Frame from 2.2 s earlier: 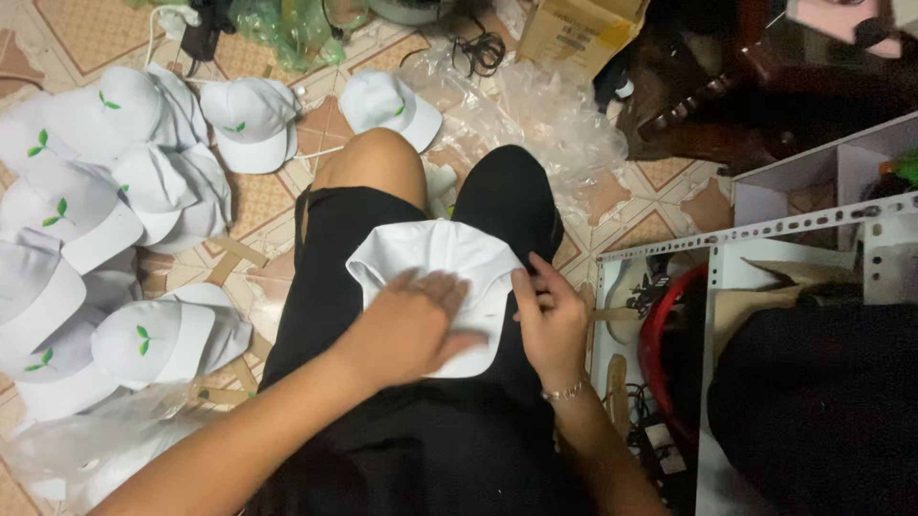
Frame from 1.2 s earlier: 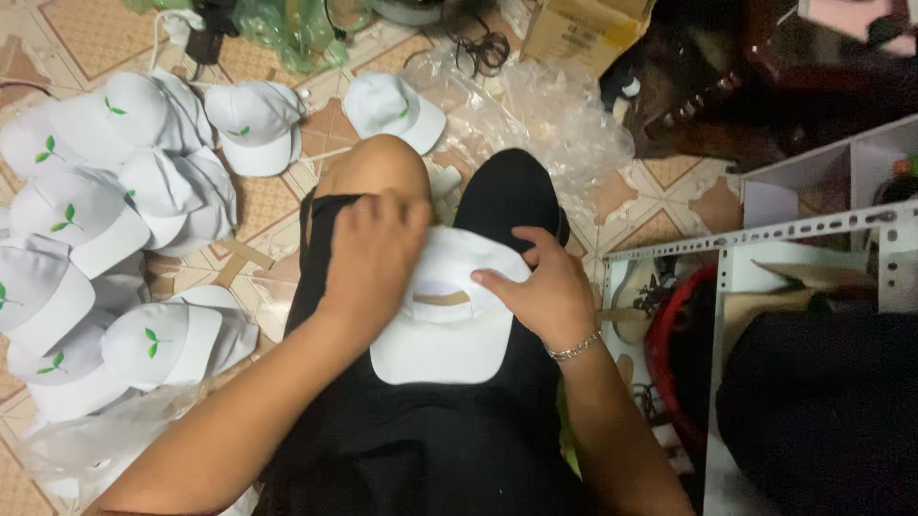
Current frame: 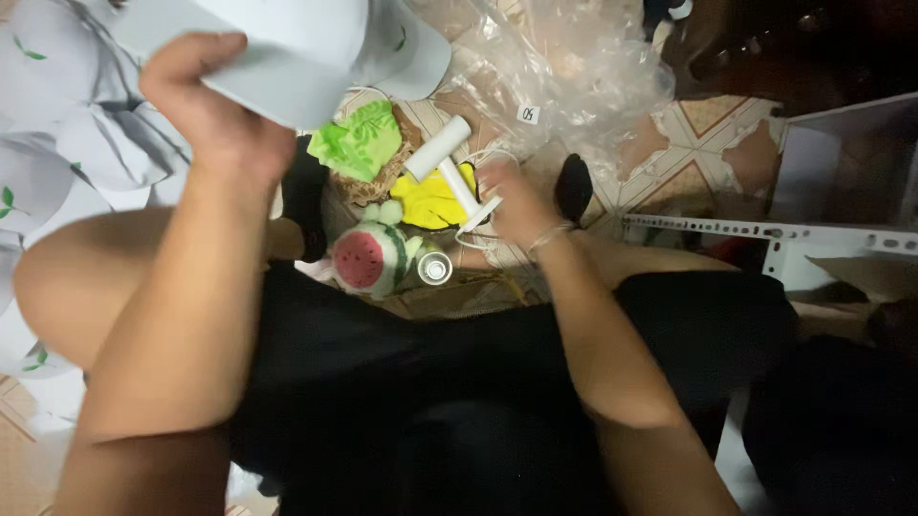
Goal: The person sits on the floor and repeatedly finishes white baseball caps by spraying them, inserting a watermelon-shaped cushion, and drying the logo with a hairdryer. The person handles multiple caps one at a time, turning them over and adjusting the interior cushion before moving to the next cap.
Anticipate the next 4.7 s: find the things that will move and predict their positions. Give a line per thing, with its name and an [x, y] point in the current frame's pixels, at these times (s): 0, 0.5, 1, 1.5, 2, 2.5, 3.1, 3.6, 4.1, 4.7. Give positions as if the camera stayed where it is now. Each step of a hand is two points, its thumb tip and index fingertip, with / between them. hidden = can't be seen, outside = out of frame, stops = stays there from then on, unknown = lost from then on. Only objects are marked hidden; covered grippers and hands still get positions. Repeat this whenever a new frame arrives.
white cap with green sprout logo: [265, 50] outside outside outside outside outside [508, 16] [539, 13] [547, 19] outside
silver spray can: [433, 267] [439, 194] [745, 184] [660, 68] [616, 88] [636, 84] [709, 36] [658, 54] [630, 84] [647, 89]
left hand: [216, 37]/[239, 7] [307, 24]/outside outside [438, 38]/outside [451, 36]/outside [451, 35]/outside [468, 78]/[492, 55] [511, 126]/[521, 96] [522, 128]/[529, 93] [477, 97]/[492, 83]
right hand: [484, 216]/[475, 177] [430, 223]/[447, 171] [804, 140]/[751, 74] [582, 88]/[638, 23] [563, 93]/[612, 43] [578, 96]/[620, 50] [619, 69]/[682, 9] [591, 83]/[646, 16] [562, 110]/[604, 52] [597, 102]/[651, 56]

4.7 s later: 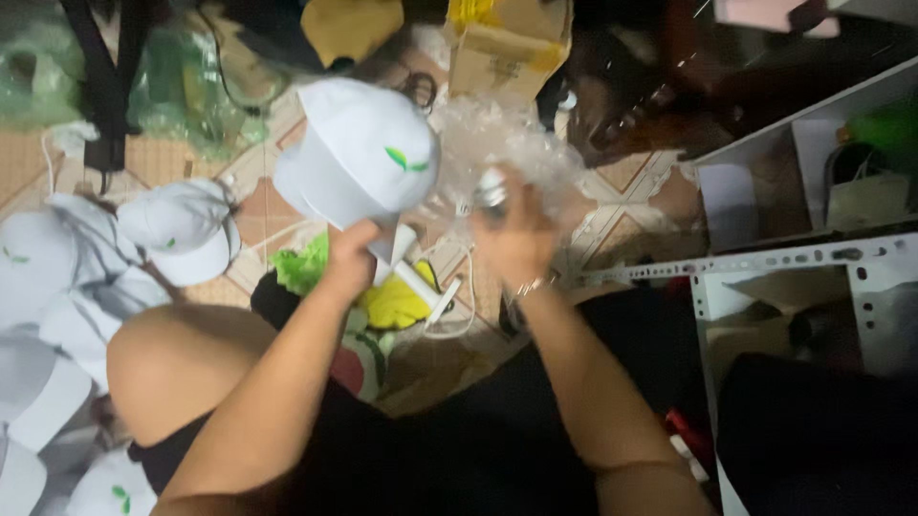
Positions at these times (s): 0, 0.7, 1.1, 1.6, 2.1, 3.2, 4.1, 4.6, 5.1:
white cap with green sprout logo: [366, 155] [320, 157] [273, 152] outside [338, 171] [87, 252] [152, 240] stops
white cap with green sprout logo: [309, 184] [309, 184] [309, 184] [309, 184] [309, 184] [309, 184] [315, 187] [218, 171] [349, 232]
silver spray can: [493, 201] [485, 265] [464, 273] stops
left hand: [376, 230]/[388, 214] [279, 183]/[305, 162] [222, 197]/[244, 167] outside [359, 239]/[343, 188] [94, 289]/[91, 276] [190, 310]/[184, 318] [160, 237]/[154, 207] [304, 250]/[323, 229]
right hand: [475, 207]/[501, 165] [472, 283]/[494, 244] [460, 289]/[479, 241] [404, 265]/[405, 226] [363, 301]/[362, 248] [352, 277]/[341, 243] [346, 208]/[368, 209] [247, 214]/[243, 197] [365, 235]/[370, 179]

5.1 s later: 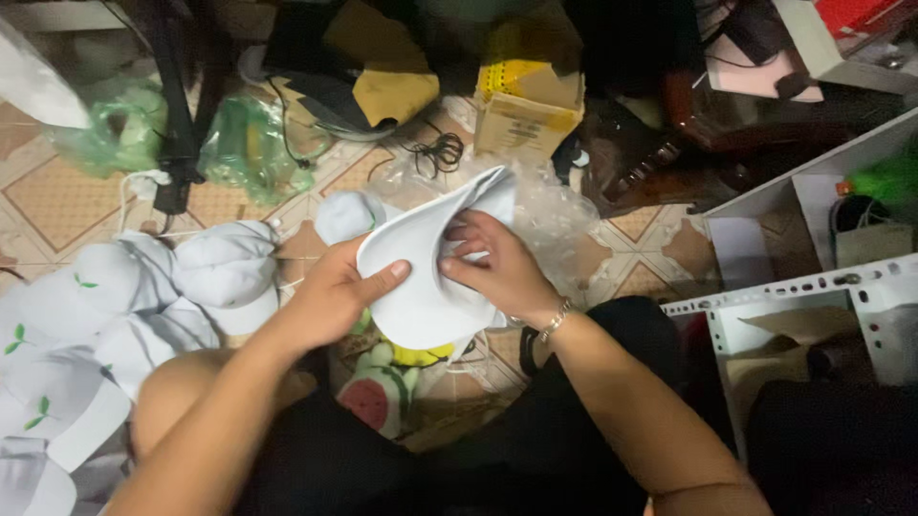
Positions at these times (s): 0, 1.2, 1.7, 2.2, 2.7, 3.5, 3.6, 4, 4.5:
white cap with green sprout logo: [435, 261] [307, 190] [405, 204] [422, 505] [436, 515] [410, 511] [415, 500] [317, 354] [225, 232]
watermelon plush cushion: [373, 398] [365, 399] [543, 426] [492, 500] [492, 472] [480, 485] [478, 460] [396, 329] [235, 202]
left hand: [403, 270]/[416, 256] [249, 183]/[250, 174] [337, 218]/[336, 205] [398, 480]/[403, 452] [401, 509]/[403, 461] [381, 500]/[389, 474] [386, 484]/[392, 462] [261, 392]/[253, 359] [210, 240]/[203, 230]
right hand: [448, 264]/[456, 218] [368, 360]/[384, 364] [592, 443]/[546, 386] [522, 452]/[456, 447] [448, 484]/[451, 468] outside [448, 502]/[446, 507] [545, 318]/[560, 293] [397, 328]/[392, 313]

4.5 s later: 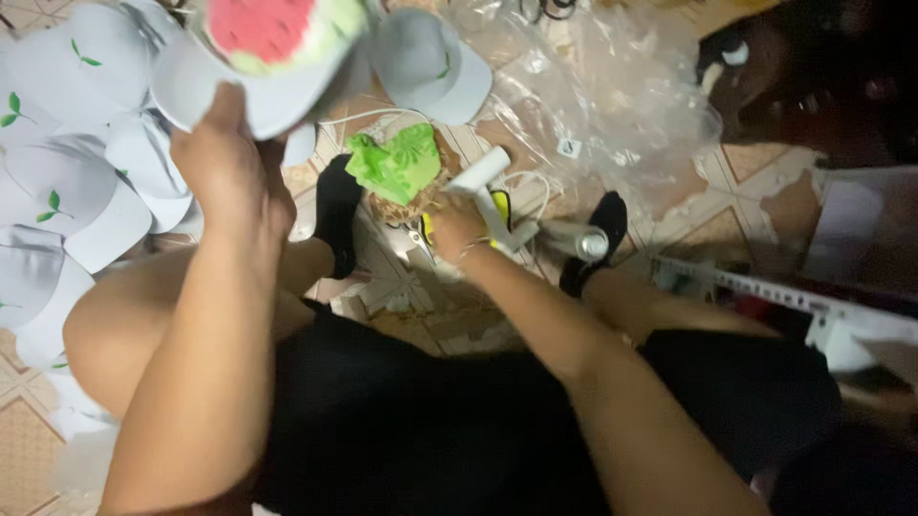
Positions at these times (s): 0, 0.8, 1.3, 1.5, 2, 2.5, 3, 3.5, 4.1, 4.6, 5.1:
white cap with green sprout logo: [251, 69] [305, 15] [663, 498] outside outside [500, 515] outside [497, 489] [503, 497] [499, 499] [487, 509]
watermelon plush cushion: [273, 26] outside [783, 492] hidden hidden hidden hidden hidden hidden hidden hidden
bunch of green and brown patterned cloths: [402, 175] [477, 126] hidden outside outside outside outside outside outside [592, 508] outside
left hand: [230, 79]/[220, 58] [255, 6]/outside [631, 502]/[618, 433] outside outside/[612, 475] outside/[467, 483] outside/[485, 464] outside/[487, 514] outside/[487, 491] outside/[481, 484] outside
right hand: [429, 230]/[427, 211] [545, 139]/[537, 129] outside outside outside/[651, 480] outside [497, 473]/[503, 440] outside [506, 473]/[500, 460] [483, 473]/[486, 455] outside

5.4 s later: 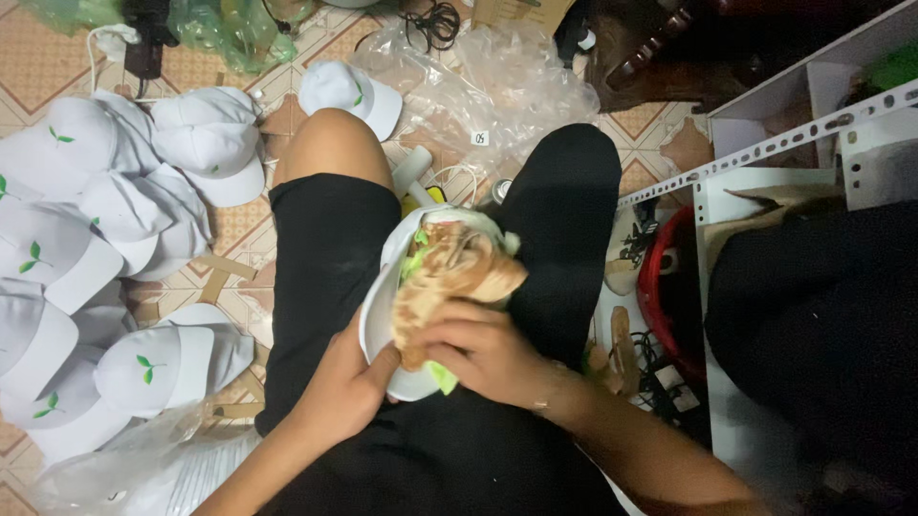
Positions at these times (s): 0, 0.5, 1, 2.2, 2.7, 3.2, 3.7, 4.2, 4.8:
white cap with green sprout logo: [404, 304] [399, 303] [406, 304] [417, 289] [455, 277] [437, 291] [436, 229] [436, 100] [313, 16]
bunch of green and brown patterned cloths: [448, 290] [430, 278] [422, 274] [432, 268] hidden hidden hidden hidden hidden
left hand: [396, 343]/[398, 296] [391, 343]/[387, 281] [386, 311]/[389, 264] [434, 353]/[383, 253] [528, 386]/[517, 284] [420, 334]/[435, 311] [395, 266]/[320, 216] [397, 178]/[410, 130] [284, 78]/[289, 49]
right hand: [433, 337]/[427, 333] [420, 322]/[415, 303] [411, 319]/[403, 279] [446, 316]/[435, 309] [452, 317]/[447, 291] [483, 322]/[486, 299] [468, 197]/[491, 137] [460, 117]/[529, 5] [398, 226]/[409, 210]

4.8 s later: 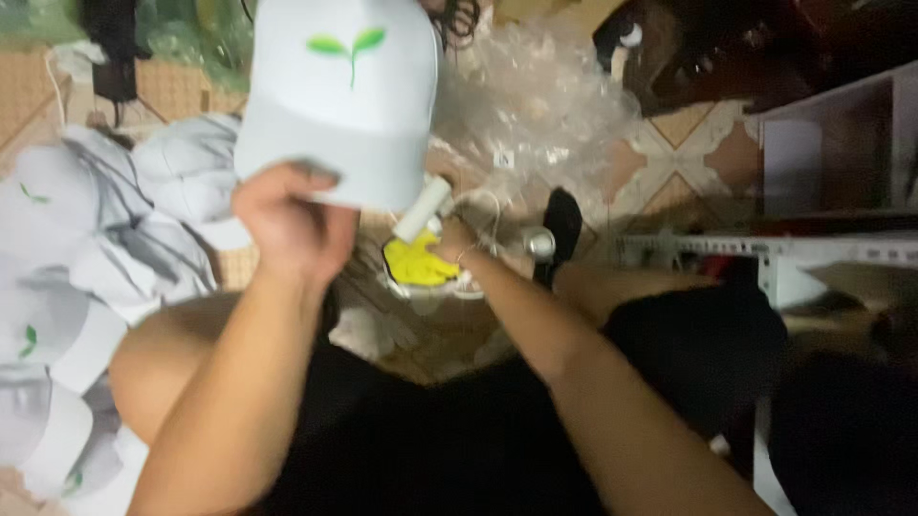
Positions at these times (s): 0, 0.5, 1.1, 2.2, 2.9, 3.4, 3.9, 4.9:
white cap with green sprout logo: [341, 93] [308, 62] [347, 50] [403, 75] [396, 70] [405, 78] [396, 96] [442, 107]
white handheld dryer: [435, 222] [429, 211] [611, 152] [547, 157] [556, 158] [536, 183] [600, 137] [575, 168]
left hand: [311, 185]/[312, 139] [259, 168]/[277, 75] [343, 160]/[321, 44] [376, 180]/[384, 90] [350, 177]/[368, 69] [359, 175]/[379, 74] [334, 183]/[360, 112] [414, 248]/[460, 164]
right hand: [427, 253]/[437, 230] [419, 231]/[431, 218] [569, 164]/[563, 178] [509, 173]/[513, 163] [517, 190]/[516, 175] [514, 191]/[518, 174] [551, 174]/[556, 188] [552, 188]/[558, 185]

